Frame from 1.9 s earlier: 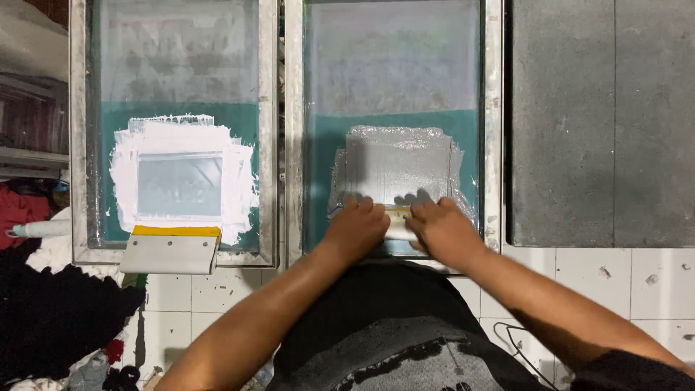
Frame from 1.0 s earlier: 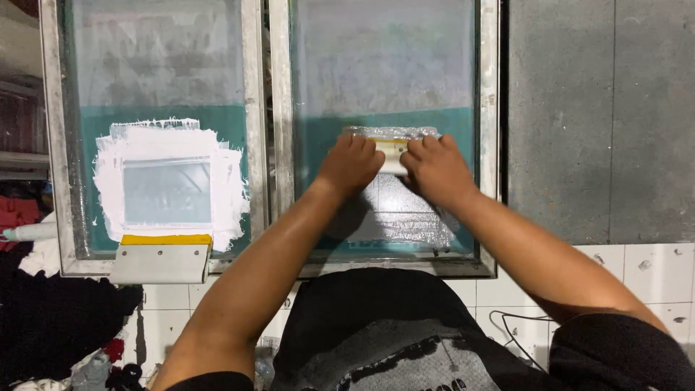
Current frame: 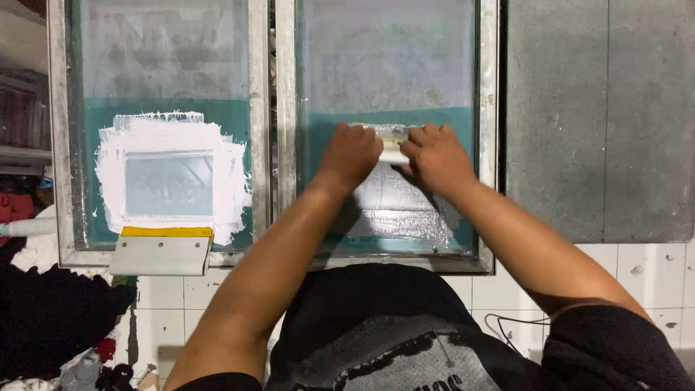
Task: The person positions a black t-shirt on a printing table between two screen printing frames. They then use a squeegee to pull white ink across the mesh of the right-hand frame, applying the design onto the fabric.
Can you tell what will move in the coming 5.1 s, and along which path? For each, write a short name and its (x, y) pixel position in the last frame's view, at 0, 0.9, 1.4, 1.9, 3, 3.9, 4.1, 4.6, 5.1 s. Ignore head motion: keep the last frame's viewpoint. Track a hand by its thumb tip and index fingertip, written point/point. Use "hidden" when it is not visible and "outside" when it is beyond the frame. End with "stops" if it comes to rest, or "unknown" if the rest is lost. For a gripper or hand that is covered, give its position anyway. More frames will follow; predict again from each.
squeegee with yellow blade: (393, 151) (392, 178) (388, 184) (392, 201) (395, 201) (389, 222) (392, 176) (388, 201) (392, 211)
left hand: (370, 148)/(368, 153) (375, 188)/(368, 177) (368, 185)/(367, 188) (372, 202)/(369, 200) (387, 218)/(372, 204) (368, 234)/(368, 223) (374, 182)/(369, 171) (371, 211)/(370, 207) (369, 220)/(370, 204)
right hand: (403, 169)/(406, 152) (402, 195)/(411, 178) (400, 206)/(406, 193) (406, 213)/(410, 199) (410, 215)/(415, 201) (409, 236)/(412, 224) (402, 190)/(414, 176) (403, 218)/(406, 210) (405, 227)/(414, 218)

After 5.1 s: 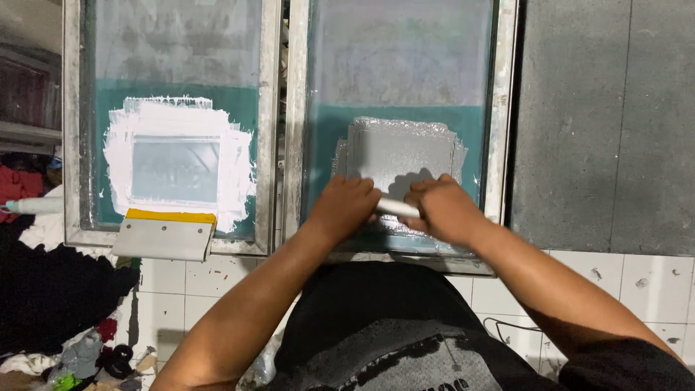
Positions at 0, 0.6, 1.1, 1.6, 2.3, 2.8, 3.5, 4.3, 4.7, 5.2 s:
squeegee with yellow blade: (395, 207) (398, 134) (391, 185) (391, 229) (397, 132) (399, 142) (405, 136) (396, 179) (391, 226) (395, 166)
left hand: (371, 215)/(373, 199) (378, 143)/(374, 129) (372, 186)/(372, 189) (367, 240)/(369, 224) (379, 145)/(376, 124) (376, 145)/(374, 133) (393, 117)/(389, 130) (382, 179)/(381, 183) (375, 221)/(374, 221) (385, 182)/(377, 164)
right hand: (407, 223)/(416, 215) (401, 150)/(417, 138) (399, 208)/(406, 195) (402, 243)/(413, 233) (408, 146)/(423, 135) (409, 159)/(422, 142) (404, 139)/(421, 134) (403, 187)/(409, 186) (403, 236)/(408, 226) (392, 179)/(407, 169)

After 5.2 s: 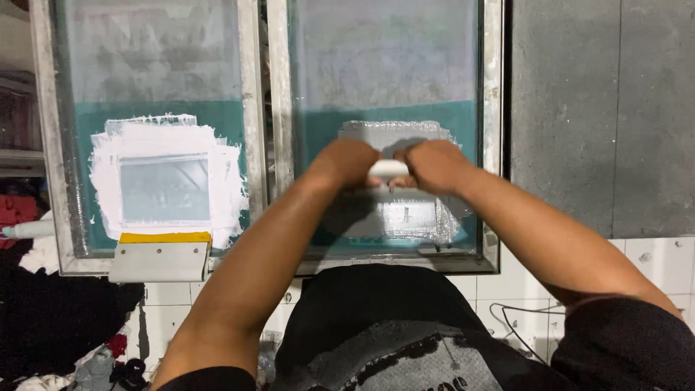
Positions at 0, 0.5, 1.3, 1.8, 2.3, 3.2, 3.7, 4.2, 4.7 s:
squeegee with yellow blade: (389, 171) (390, 166) (389, 183) (396, 143) (390, 224) (393, 186) (384, 218) stops
left hand: (380, 186)/(371, 168) (376, 174)/(371, 169) (372, 192)/(367, 182) (377, 152)/(376, 134) (374, 227)/(370, 229) (372, 190)/(369, 193) (365, 223)/(363, 222) stops
right hand: (387, 185)/(402, 173) (396, 180)/(406, 172) (397, 196)/(408, 187) (403, 155)/(415, 137) (405, 241)/(406, 229) (402, 198)/(411, 196) (402, 233)/(405, 228) stops

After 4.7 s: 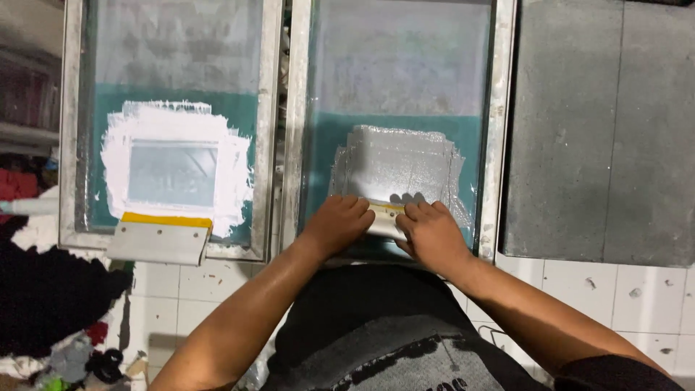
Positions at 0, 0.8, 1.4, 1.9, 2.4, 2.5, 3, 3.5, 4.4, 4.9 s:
squeegee with yellow blade: (386, 219) (392, 207) (398, 153) (394, 225) (399, 168) (397, 189) (403, 170) (396, 200) (401, 156) (391, 226)
left hand: (367, 221)/(363, 220) (378, 211)/(367, 201) (384, 150)/(377, 158) (377, 226)/(372, 223) (383, 177)/(377, 172) (379, 198)/(377, 191) (386, 179)/(379, 165) (380, 212)/(376, 206) (388, 161)/(381, 155) (378, 229)/(376, 229)
right hand: (398, 241)/(404, 228) (405, 225)/(411, 211) (411, 175)/(416, 162) (410, 237)/(414, 228) (413, 183)/(416, 175) (410, 210)/(414, 199) (415, 184)/(421, 169) (410, 210)/(412, 209) (410, 162)/(419, 161) (407, 231)/(408, 232)

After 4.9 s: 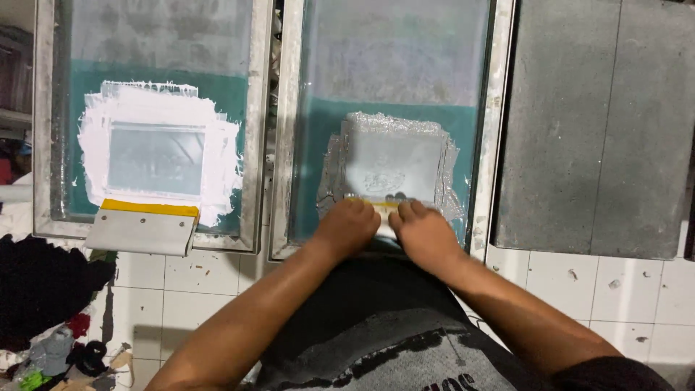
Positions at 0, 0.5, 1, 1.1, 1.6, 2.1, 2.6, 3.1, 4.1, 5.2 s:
squeegee with yellow blade: (384, 219) (398, 156) (389, 181) (388, 202) (391, 183) (386, 180) (388, 207) (389, 161) (393, 151) (399, 159)
left hand: (371, 222)/(369, 222) (379, 150)/(376, 154) (374, 178)/(371, 182) (372, 200)/(370, 204) (372, 186)/(370, 177) (371, 185)/(368, 176) (365, 199)/(367, 205) (374, 165)/(370, 158) (379, 158)/(371, 148) (387, 163)/(378, 160)
right hand: (400, 225)/(401, 225) (407, 166)/(413, 153) (397, 195)/(407, 186) (397, 209)/(403, 208) (402, 194)/(407, 185) (394, 191)/(403, 184) (405, 220)/(405, 210) (405, 169)/(408, 165) (406, 159)/(411, 154) (410, 168)/(415, 161)

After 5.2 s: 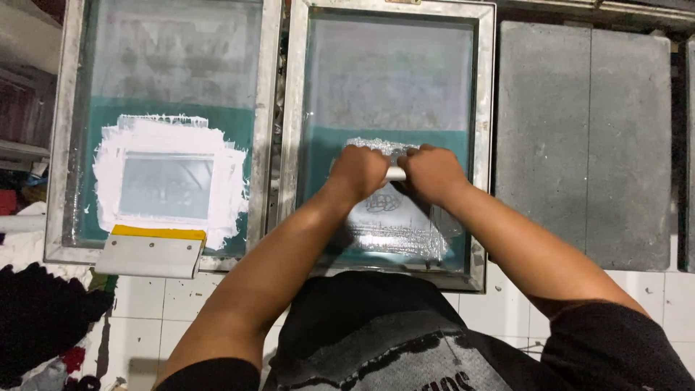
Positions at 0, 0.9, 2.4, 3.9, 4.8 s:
squeegee with yellow blade: (395, 173) (385, 237) (388, 149) (387, 159) (387, 170)
left hand: (384, 177)/(376, 174) (369, 230)/(368, 233) (378, 162)/(368, 149) (375, 169)/(369, 156) (374, 176)/(368, 170)
right hand: (406, 181)/(411, 174) (398, 239)/(400, 238) (401, 165)/(402, 156) (397, 169)/(404, 161) (397, 179)/(401, 171)

